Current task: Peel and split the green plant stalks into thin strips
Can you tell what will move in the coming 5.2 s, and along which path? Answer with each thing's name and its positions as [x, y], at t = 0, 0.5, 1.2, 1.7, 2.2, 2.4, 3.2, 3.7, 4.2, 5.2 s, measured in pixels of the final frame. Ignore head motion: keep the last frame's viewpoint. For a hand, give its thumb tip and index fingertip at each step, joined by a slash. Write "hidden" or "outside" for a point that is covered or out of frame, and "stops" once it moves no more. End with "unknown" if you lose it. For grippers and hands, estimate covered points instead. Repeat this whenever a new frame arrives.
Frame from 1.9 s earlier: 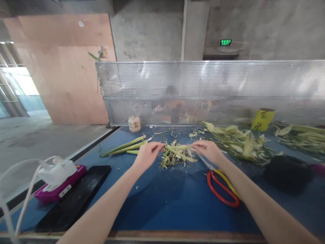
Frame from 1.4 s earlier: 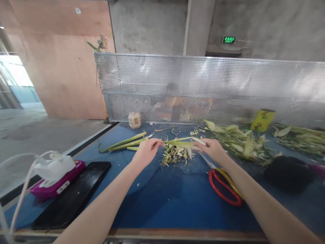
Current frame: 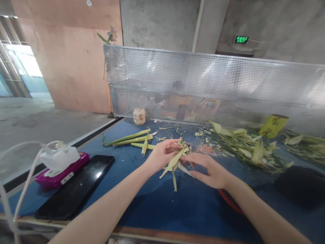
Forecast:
pale green leaf strips: [175, 161] [186, 160] [180, 165] [176, 168] [175, 168] [174, 167] [189, 164] [189, 160] [187, 161] [186, 156]
left hand: [180, 154]/[180, 142] [182, 160]/[182, 139] [186, 159]/[182, 140] [187, 158]/[184, 142] [187, 160]/[184, 144] [186, 159]/[184, 145] [188, 160]/[187, 143] [187, 161]/[186, 142] [188, 163]/[188, 145] [188, 153]/[187, 151]
right hand: [190, 171]/[179, 159] [193, 156]/[184, 147] [191, 154]/[186, 150] [193, 156]/[187, 157] [192, 157]/[187, 159] [191, 158]/[186, 160] [196, 152]/[191, 149] [192, 157]/[185, 153] [193, 155]/[187, 157] [190, 164]/[182, 165]

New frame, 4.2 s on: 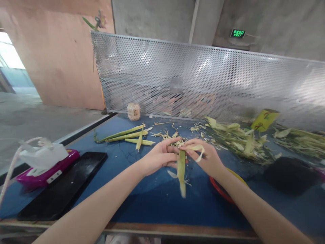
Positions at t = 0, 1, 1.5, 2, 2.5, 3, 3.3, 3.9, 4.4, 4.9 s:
pale green leaf strips: [182, 155] [180, 151] [178, 151] [177, 147] [175, 150] [174, 147] [173, 145] [175, 146] [175, 149] [179, 154]
left hand: [182, 158]/[182, 140] [182, 147]/[181, 146] [177, 144]/[183, 149] [181, 149]/[184, 149] [183, 151]/[184, 148] [176, 144]/[171, 135] [177, 145]/[176, 143] [180, 146]/[176, 136] [180, 150]/[174, 135] [179, 152]/[171, 135]
right hand: [188, 150]/[182, 151] [185, 158]/[177, 159] [186, 153]/[177, 150] [183, 153]/[183, 152] [182, 152]/[178, 150] [180, 155]/[179, 160] [177, 159]/[178, 163] [185, 154]/[188, 161] [182, 152]/[180, 151] [184, 151]/[179, 152]

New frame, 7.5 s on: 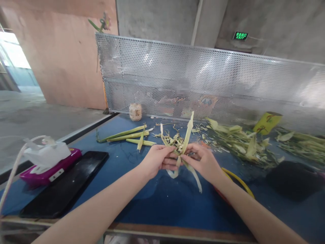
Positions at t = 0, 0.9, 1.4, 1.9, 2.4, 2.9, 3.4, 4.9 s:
left hand: [176, 147]/[179, 151] [178, 149]/[172, 141] [183, 150]/[176, 150] [183, 150]/[178, 150] [185, 154]/[183, 154] [187, 157]/[187, 155] [187, 159]/[184, 150] [181, 154]/[178, 146]
right hand: [183, 156]/[182, 154] [183, 153]/[184, 152] [183, 153]/[185, 153] [187, 149]/[186, 151] [186, 152]/[185, 153] [188, 151]/[186, 152] [186, 150]/[190, 156] [185, 149]/[187, 152]

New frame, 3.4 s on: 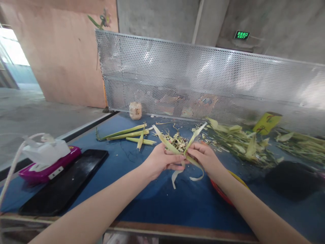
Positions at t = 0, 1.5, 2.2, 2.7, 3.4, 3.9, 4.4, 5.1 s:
pale green leaf strips: [184, 154] [178, 150] [177, 151] [176, 152] [178, 148] [177, 149] [182, 157] [189, 174]
left hand: [187, 158]/[184, 149] [181, 153]/[179, 145] [183, 154]/[175, 144] [181, 153]/[175, 147] [183, 159]/[177, 142] [184, 161]/[178, 143] [183, 163]/[175, 143] [190, 183]/[188, 159]
right hand: [186, 149]/[190, 155] [185, 148]/[188, 151] [181, 155]/[183, 157] [183, 162]/[179, 161] [185, 154]/[184, 155] [184, 154]/[185, 152] [210, 138]/[204, 140] [190, 151]/[183, 143]

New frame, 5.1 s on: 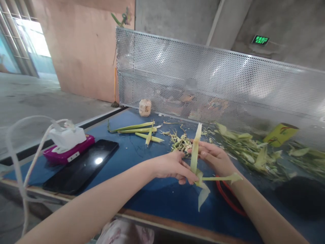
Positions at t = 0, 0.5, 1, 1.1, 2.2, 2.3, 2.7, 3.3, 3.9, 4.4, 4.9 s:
left hand: [200, 183]/[195, 160] [199, 183]/[189, 158] [199, 184]/[201, 168] [200, 184]/[201, 168] [194, 173]/[187, 158] [193, 174]/[186, 158] [193, 176]/[186, 158] [193, 173]/[193, 160] [193, 170]/[197, 167] [192, 170]/[199, 164] [190, 169]/[193, 162]
right hand: [200, 152]/[193, 144] [202, 150]/[195, 143] [202, 147]/[193, 144] [203, 146]/[192, 142] [202, 158]/[198, 160] [202, 161]/[198, 163] [201, 165]/[198, 169] [198, 172]/[192, 165] [196, 166]/[187, 146] [195, 162]/[187, 149] [194, 162]/[193, 160]

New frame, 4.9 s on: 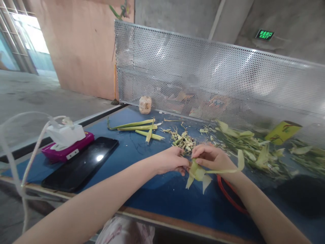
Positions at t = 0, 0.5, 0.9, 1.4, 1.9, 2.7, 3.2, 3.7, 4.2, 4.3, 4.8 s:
pale green leaf strips: [198, 173] [199, 173] [189, 140] [189, 143] [185, 139] [191, 142] [189, 142] [187, 140] [182, 139] [182, 140] [193, 153]
left hand: [191, 167]/[194, 159] [190, 164]/[193, 156] [183, 140]/[174, 133] [183, 140]/[174, 132] [178, 138]/[170, 131] [185, 141]/[179, 132] [181, 139]/[176, 131] [183, 141]/[177, 131] [187, 139]/[179, 132] [186, 139]/[178, 132] [198, 160]/[190, 139]
right hand: [195, 159]/[194, 158] [196, 164]/[194, 165] [213, 145]/[211, 147] [193, 155]/[194, 160] [192, 155]/[192, 161] [196, 152]/[193, 158] [197, 151]/[198, 158] [197, 149]/[198, 157] [195, 153]/[196, 161] [195, 157]/[194, 164] [198, 149]/[197, 152]

